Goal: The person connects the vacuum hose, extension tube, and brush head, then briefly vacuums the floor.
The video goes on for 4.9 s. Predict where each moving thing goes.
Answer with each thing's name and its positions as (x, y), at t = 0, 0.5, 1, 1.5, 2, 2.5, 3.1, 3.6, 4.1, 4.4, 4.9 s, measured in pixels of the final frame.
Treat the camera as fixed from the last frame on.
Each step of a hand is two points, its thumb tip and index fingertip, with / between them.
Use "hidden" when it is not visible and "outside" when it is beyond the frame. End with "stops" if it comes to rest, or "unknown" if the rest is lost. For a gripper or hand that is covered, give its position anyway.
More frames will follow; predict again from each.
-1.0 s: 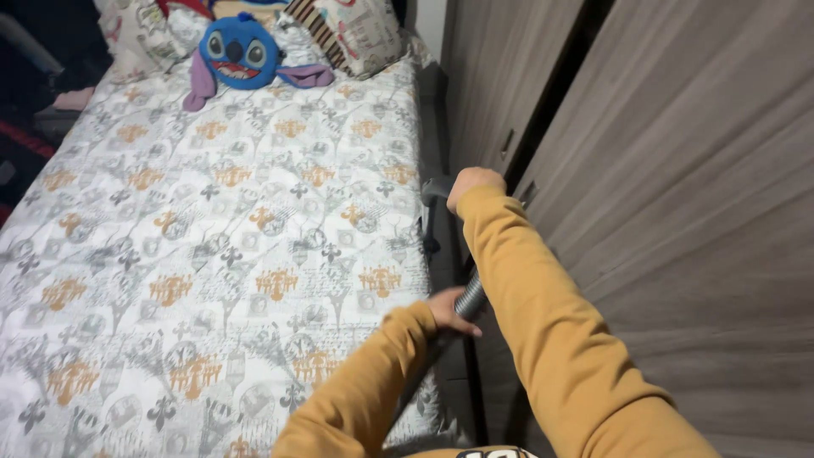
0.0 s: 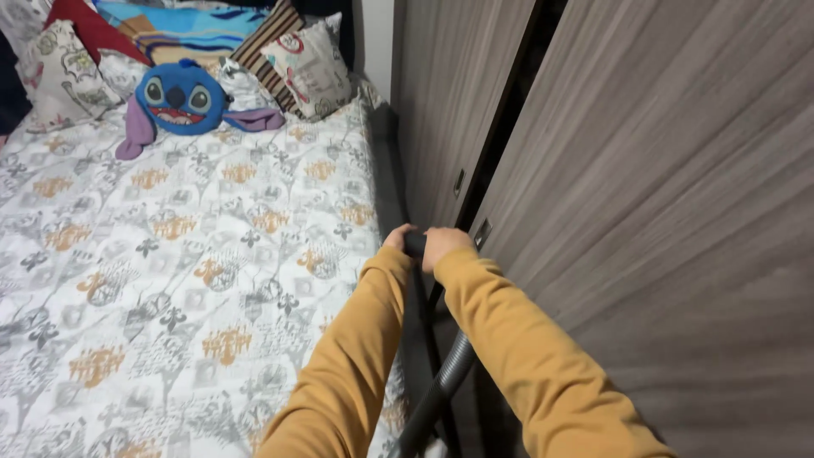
gray vacuum hose with handle, tube and brush head: (418, 248) (409, 241) (425, 244) (432, 237) (432, 224) (422, 195) (400, 198) (395, 203) (407, 199) (413, 202) (424, 226)
left hand: (416, 223)/(419, 231) (403, 214)/(404, 218) (403, 237)/(407, 241) (448, 378)/(422, 340) (357, 257)/(368, 241) (353, 234)/(358, 224) (359, 247)/(363, 228) (368, 263)/(367, 243) (351, 262)/(355, 250) (350, 264)/(354, 255) (352, 278)/(357, 269)
right hand: (431, 262)/(435, 246) (426, 250)/(426, 235) (432, 262)/(441, 231) (429, 254)/(445, 221) (424, 222)/(447, 198) (412, 202)/(431, 176) (395, 204)/(399, 171) (391, 209)/(389, 179) (400, 216)/(410, 183) (406, 221)/(417, 187) (417, 231)/(426, 200)

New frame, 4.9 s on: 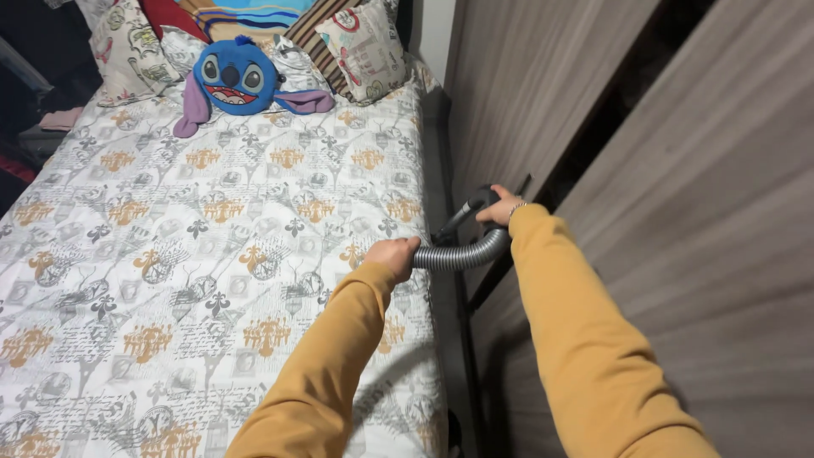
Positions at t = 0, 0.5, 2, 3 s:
gray vacuum hose with handle, tube and brush head: (490, 214) (489, 203) (468, 192) (498, 203)
left hand: (406, 260)/(412, 251) (405, 252)/(411, 244) (410, 253)/(415, 235) (421, 252)/(429, 244)
right hand: (481, 218)/(493, 185) (475, 220)/(496, 182) (457, 206)/(470, 171) (493, 216)/(500, 182)

